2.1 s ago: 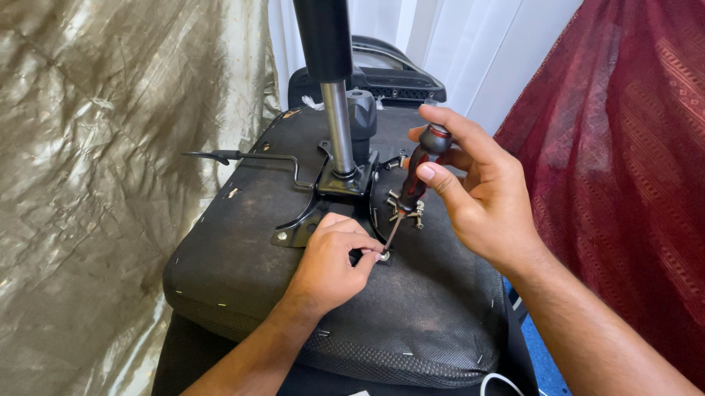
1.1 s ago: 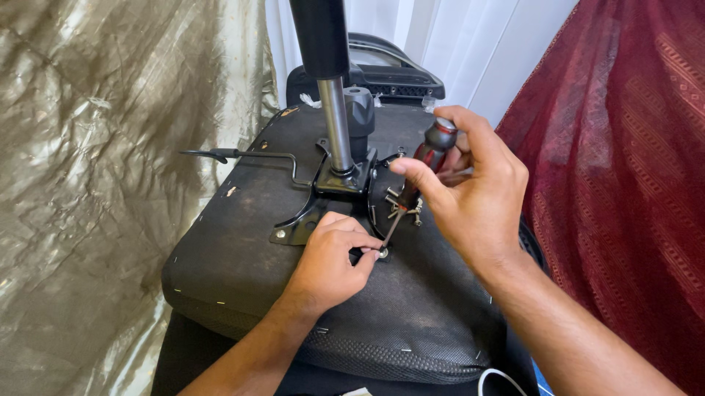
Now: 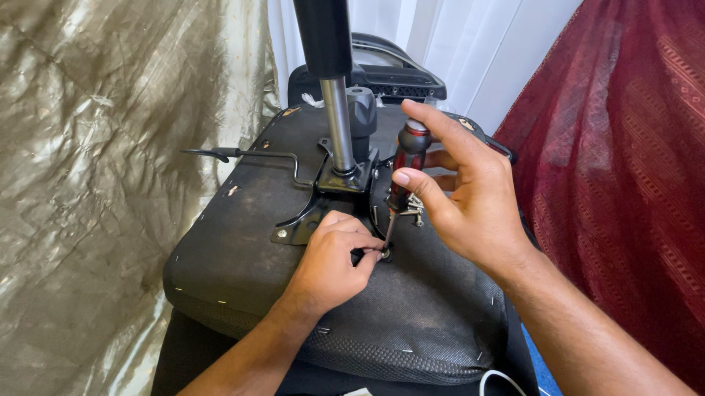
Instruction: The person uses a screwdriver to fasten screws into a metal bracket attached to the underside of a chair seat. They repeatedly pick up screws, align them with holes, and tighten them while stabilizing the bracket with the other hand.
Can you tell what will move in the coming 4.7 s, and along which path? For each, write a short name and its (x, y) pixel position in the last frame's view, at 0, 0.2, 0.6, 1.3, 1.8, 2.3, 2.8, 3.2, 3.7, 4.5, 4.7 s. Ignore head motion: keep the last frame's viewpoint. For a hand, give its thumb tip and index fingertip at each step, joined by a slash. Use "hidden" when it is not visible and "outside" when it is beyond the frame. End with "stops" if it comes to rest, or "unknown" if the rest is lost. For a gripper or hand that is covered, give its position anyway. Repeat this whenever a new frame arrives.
red and black screwdriver: (404, 176) (401, 177) (413, 176) (418, 175) (411, 176) (404, 179) (424, 179) (442, 186) (427, 181) (408, 173) (402, 170)
right hand: (398, 175)/(407, 105) (394, 179)/(403, 110) (404, 175)/(421, 110) (421, 172)/(436, 109) (404, 185)/(411, 108) (404, 188)/(404, 113) (422, 179)/(437, 111) (443, 190)/(474, 127) (422, 187)/(449, 117) (410, 163)/(399, 102) (401, 163)/(390, 104)

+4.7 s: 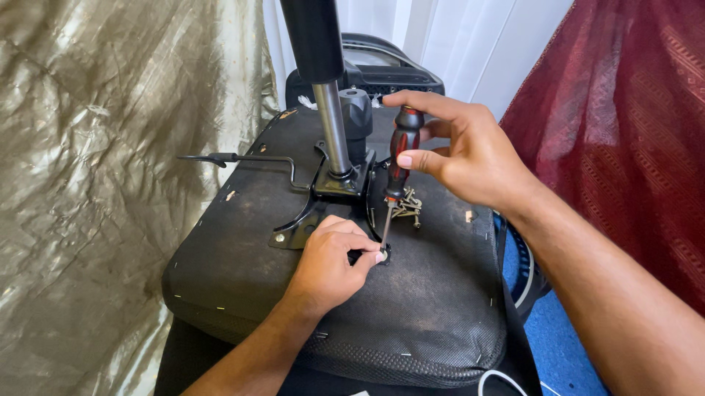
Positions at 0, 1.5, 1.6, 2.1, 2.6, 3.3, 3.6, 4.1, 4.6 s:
red and black screwdriver: (399, 171) (396, 177) (397, 176) (406, 176) (404, 177) (388, 180) (387, 179) (388, 176) (407, 176)
right hand: (398, 163)/(385, 104) (381, 163)/(381, 102) (381, 160)/(384, 95) (390, 160)/(397, 101) (384, 164)/(398, 103) (390, 167)/(364, 112) (385, 167)/(365, 120) (374, 160)/(372, 116) (389, 155)/(408, 109)

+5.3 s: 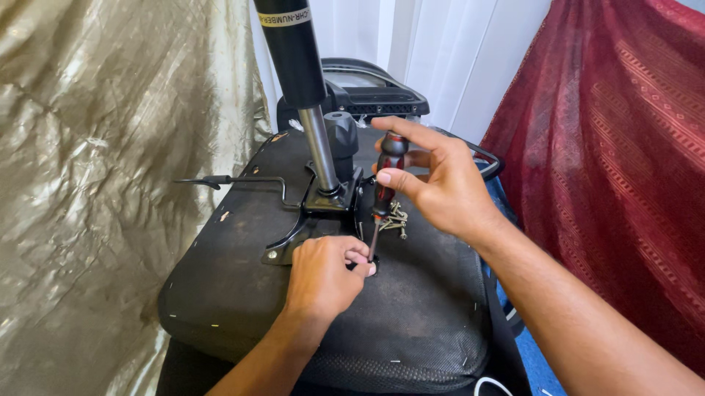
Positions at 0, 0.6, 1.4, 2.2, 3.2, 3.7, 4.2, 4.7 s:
right hand: (378, 177)/(373, 126) (375, 168)/(385, 124) (384, 173)/(365, 119) (372, 178)/(375, 140) (374, 179)/(364, 139) (374, 180)/(375, 136) (384, 169)/(362, 130) (394, 171)/(382, 134)

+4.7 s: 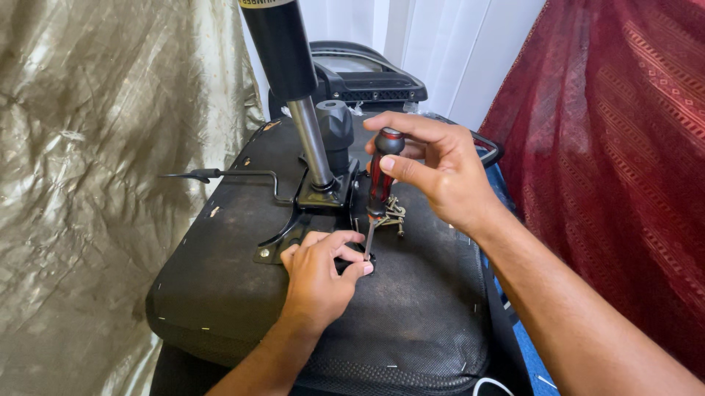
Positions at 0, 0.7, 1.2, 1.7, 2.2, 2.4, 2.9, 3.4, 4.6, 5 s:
red and black screwdriver: (380, 187) (380, 189) (422, 172) (490, 249) (505, 260) (505, 262) (491, 260) hidden (466, 274) (483, 225)
black chair seat with bracket and gas lift: (324, 250) (324, 250) (324, 250) (321, 236) (333, 242) (335, 245) (325, 232) (339, 242) (298, 222) (306, 221)
silver screw with washer: (367, 264) (356, 281) (353, 295) stops
left hand: (370, 266)/(363, 243) (359, 271)/(349, 237) (234, 288)/(216, 265) (188, 247)/(191, 264) (192, 271)/(182, 283) (195, 275)/(180, 288) (201, 254)/(203, 262) (213, 285)/(210, 294) (175, 223)/(152, 214) (220, 263)/(184, 235)
right hand: (384, 166)/(371, 127) (389, 163)/(374, 128) (436, 128)/(439, 101) (437, 201)/(456, 216) (445, 203)/(472, 204) (447, 200)/(467, 210) (431, 197)/(432, 221) (439, 196)/(446, 216) (410, 208)/(434, 190) (417, 188)/(445, 169)

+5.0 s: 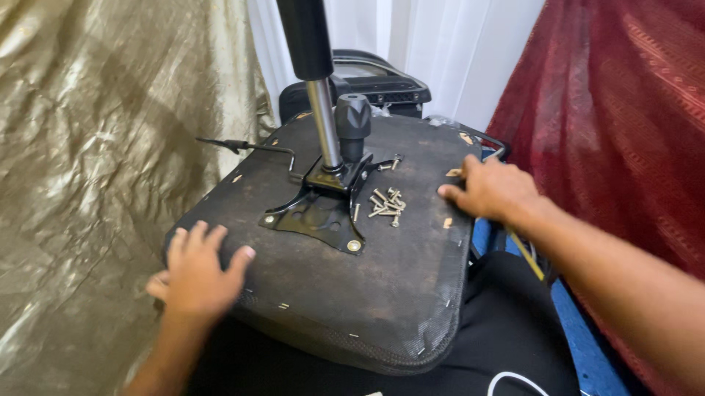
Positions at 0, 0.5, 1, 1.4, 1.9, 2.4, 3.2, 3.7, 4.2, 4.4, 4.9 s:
red and black screwdriver: (509, 229) (521, 175) (532, 201) (559, 257) (584, 227) (569, 252) (573, 288) (581, 294) (589, 310) (590, 322) (587, 326)
black chair seat with bracket and gas lift: (331, 217) (345, 224) (352, 228) (362, 231) (358, 232) (345, 231) (340, 231) (346, 239) (351, 233) (349, 234) (344, 234)
left hand: (250, 254)/(220, 227) (305, 300)/(273, 261) (266, 286)/(252, 247) (245, 251)/(243, 225) (248, 243)/(222, 220) (234, 243)/(204, 225) (211, 237)/(182, 219) (222, 258)/(193, 241) (226, 241)/(201, 220) (233, 235)/(212, 212) (366, 268)/(358, 251)
right hand: (441, 190)/(471, 172) (460, 177)/(483, 141) (467, 206)/(499, 160) (474, 254)/(529, 201) (501, 210)/(524, 209) (490, 224)/(513, 221) (483, 258)/(516, 270) (486, 268)/(523, 278) (492, 274)/(529, 289) (490, 282)/(531, 300) (499, 296)/(553, 293)

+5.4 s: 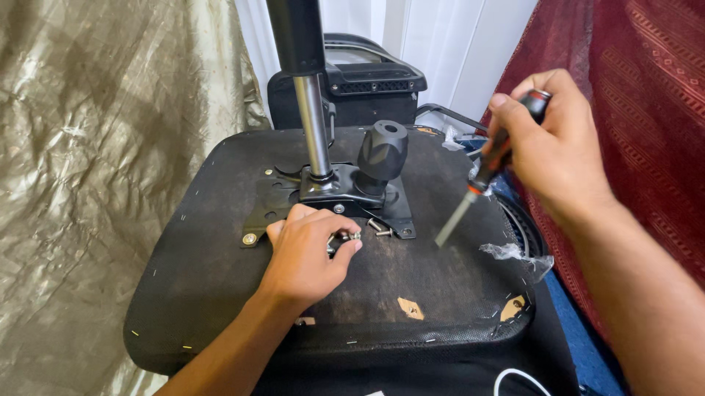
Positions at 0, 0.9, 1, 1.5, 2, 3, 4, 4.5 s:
red and black screwdriver: (490, 165) (451, 168) (446, 172) (414, 165) (446, 173) (486, 150) (478, 154) (476, 153)
silver screw with washer: (356, 236) (377, 215) (376, 213) (375, 221) (406, 204) (406, 220) (414, 221) (413, 224)
left hand: (355, 249)/(354, 239) (378, 231)/(379, 218) (376, 229)/(378, 217) (379, 229)/(384, 219) (396, 205)/(410, 195) (396, 222)/(402, 214) (400, 222)/(411, 213) (405, 231)/(407, 215)
right hand: (500, 99)/(513, 101) (446, 120)/(472, 113) (440, 127)/(465, 115) (390, 135)/(403, 117) (440, 144)/(453, 127) (482, 108)/(497, 94) (468, 114)/(484, 101) (469, 112)/(486, 97)

